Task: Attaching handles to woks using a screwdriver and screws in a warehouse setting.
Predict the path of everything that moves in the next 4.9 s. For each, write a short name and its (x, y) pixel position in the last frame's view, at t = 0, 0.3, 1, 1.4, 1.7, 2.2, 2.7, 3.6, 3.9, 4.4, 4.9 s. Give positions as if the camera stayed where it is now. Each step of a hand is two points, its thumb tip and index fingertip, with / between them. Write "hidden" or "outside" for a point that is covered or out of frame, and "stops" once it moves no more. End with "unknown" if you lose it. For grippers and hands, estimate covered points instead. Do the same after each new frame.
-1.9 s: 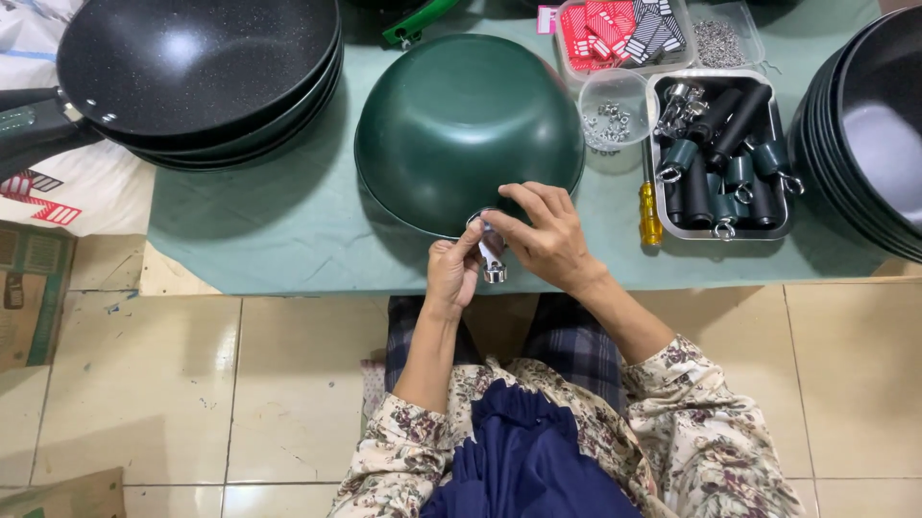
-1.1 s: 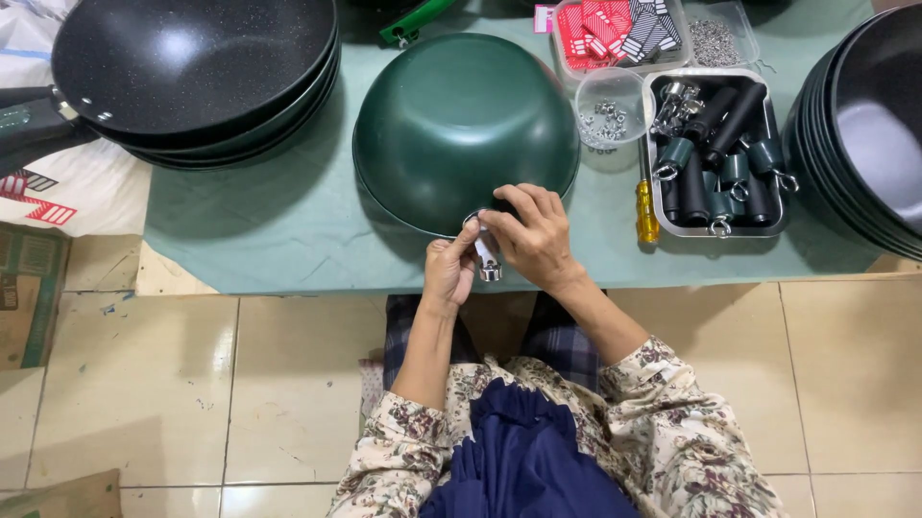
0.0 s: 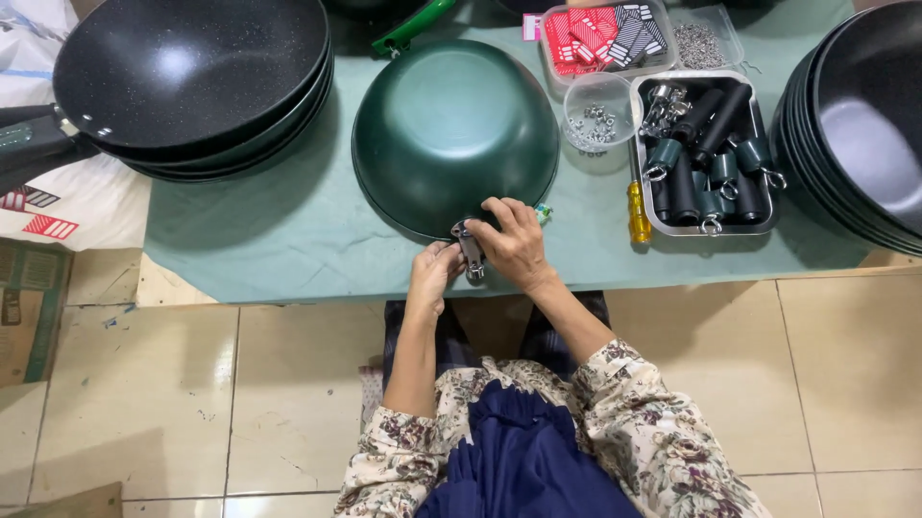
chrome handle bracket: (468, 248) (467, 244) (469, 241) (473, 229) (476, 221) stops
left hand: (457, 245)/(453, 242) (456, 246)/(450, 242) (442, 232)/(443, 223) (538, 178)/(548, 169) (580, 125)/(591, 120) (593, 99)/(590, 100) (592, 94)/(583, 94) (592, 91)/(587, 98) stops
right hand: (472, 224)/(469, 225) (469, 224)/(467, 219) (483, 221)/(484, 211) (587, 162)/(582, 158) (636, 113)/(628, 115) (610, 127)/(609, 120) (602, 111)/(602, 113) (604, 93)/(601, 99) (597, 101)/(602, 94) (607, 90)/(613, 86) (607, 92)/(613, 87)

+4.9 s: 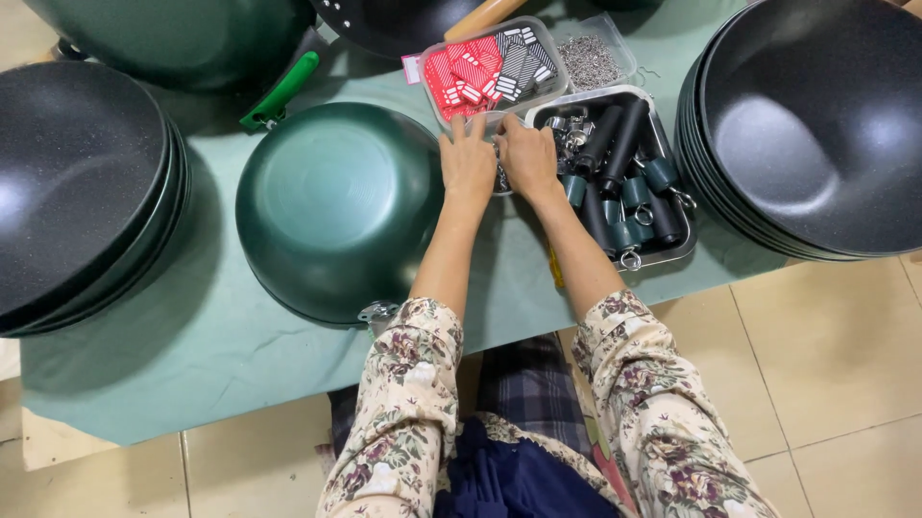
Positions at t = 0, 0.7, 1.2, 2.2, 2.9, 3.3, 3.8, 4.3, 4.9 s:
small silver screw: hidden hidden (485, 176) (451, 281) (448, 294) hidden hidden hidden hidden
left hand: (483, 150)/(483, 154) (484, 146)/(484, 147) (466, 200)/(467, 190) (345, 342)/(362, 345) (365, 326)/(357, 326) (372, 315)/(338, 303) (372, 305)/(332, 299) stops
right hand: (497, 137)/(502, 132) (494, 139)/(501, 134) (489, 178)/(489, 172) (455, 283)/(451, 281) (453, 296)/(450, 297) (420, 301)/(424, 298) (389, 292)/(398, 278) (392, 292)/(398, 265) (394, 309)/(398, 283)

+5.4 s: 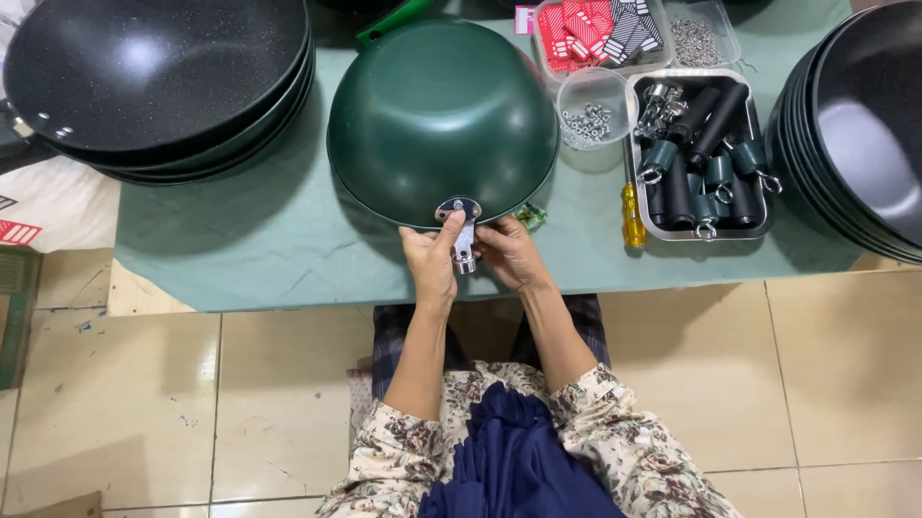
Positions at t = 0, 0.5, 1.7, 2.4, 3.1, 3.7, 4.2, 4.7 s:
right hand: (473, 233)/(478, 218) (480, 233)/(486, 225) (478, 218)/(474, 202) (473, 213)/(470, 203) (469, 213)/(473, 208) (466, 215)/(478, 208) (465, 216)/(484, 213) (479, 215)/(474, 208)

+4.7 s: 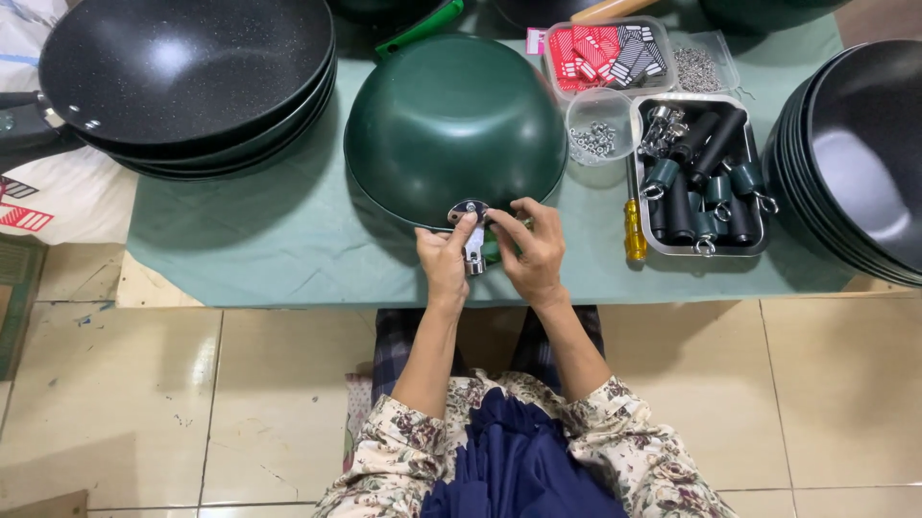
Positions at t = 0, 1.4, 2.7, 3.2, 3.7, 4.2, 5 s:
right hand: (496, 220)/(491, 213) (497, 224)/(501, 231) (489, 217)/(491, 215) (483, 217)/(479, 212) (473, 217)/(476, 207) (478, 215)/(476, 214) (473, 215)/(481, 214)

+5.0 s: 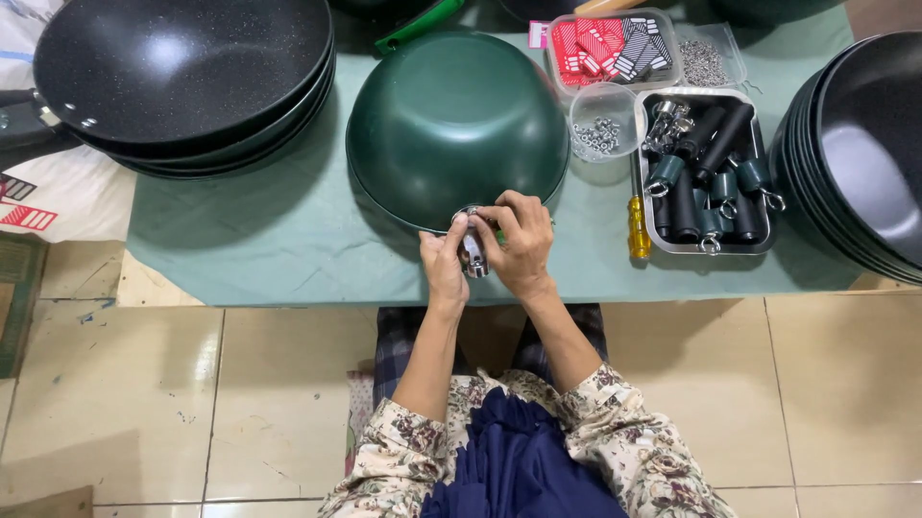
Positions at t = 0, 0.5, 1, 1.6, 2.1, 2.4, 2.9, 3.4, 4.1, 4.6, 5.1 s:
left hand: (464, 212)/(444, 202) (464, 215)/(446, 207) (464, 215)/(446, 207) (463, 214)/(443, 208) (464, 217)/(446, 211) (464, 222)/(449, 220) (465, 223)/(456, 227) (460, 255)/(440, 243) (574, 161)/(592, 146) (578, 122)/(594, 120) (580, 122)/(580, 129)
right hand: (473, 214)/(482, 212) (477, 214)/(473, 210) (476, 215)/(480, 212) (477, 214)/(476, 208) (476, 219)/(476, 214) (475, 221)/(476, 221) (472, 231)/(474, 222) (480, 234)/(480, 223) (635, 148)/(625, 142) (622, 124)/(614, 125) (601, 132)/(603, 131)

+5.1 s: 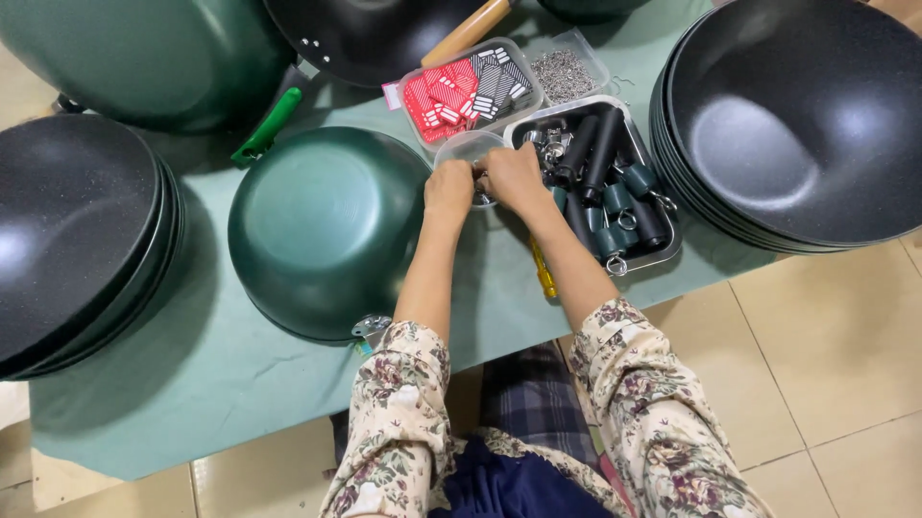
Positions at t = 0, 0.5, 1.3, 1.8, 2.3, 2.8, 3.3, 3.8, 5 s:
chrome handle bracket: (370, 327) (370, 327) (370, 327) (370, 327) (370, 327) (370, 327) (370, 327) (370, 327) (374, 349)
small silver screw: hidden hidden hidden hidden hidden (495, 158) (416, 266) (409, 314) hidden
left hand: (460, 175)/(464, 180) (458, 175)/(462, 182) (465, 176)/(467, 181) (466, 178)/(469, 180) (468, 181)/(476, 183) (479, 185)/(475, 184) (415, 311)/(410, 304) (342, 369)/(344, 355) (342, 350)/(322, 348)
right hand: (483, 180)/(485, 178) (485, 182)/(488, 177) (483, 165)/(484, 167) (485, 168)/(486, 170) (488, 170)/(488, 172) (500, 160)/(496, 152) (420, 273)/(416, 264) (415, 314)/(408, 312) (390, 331)/(402, 341)

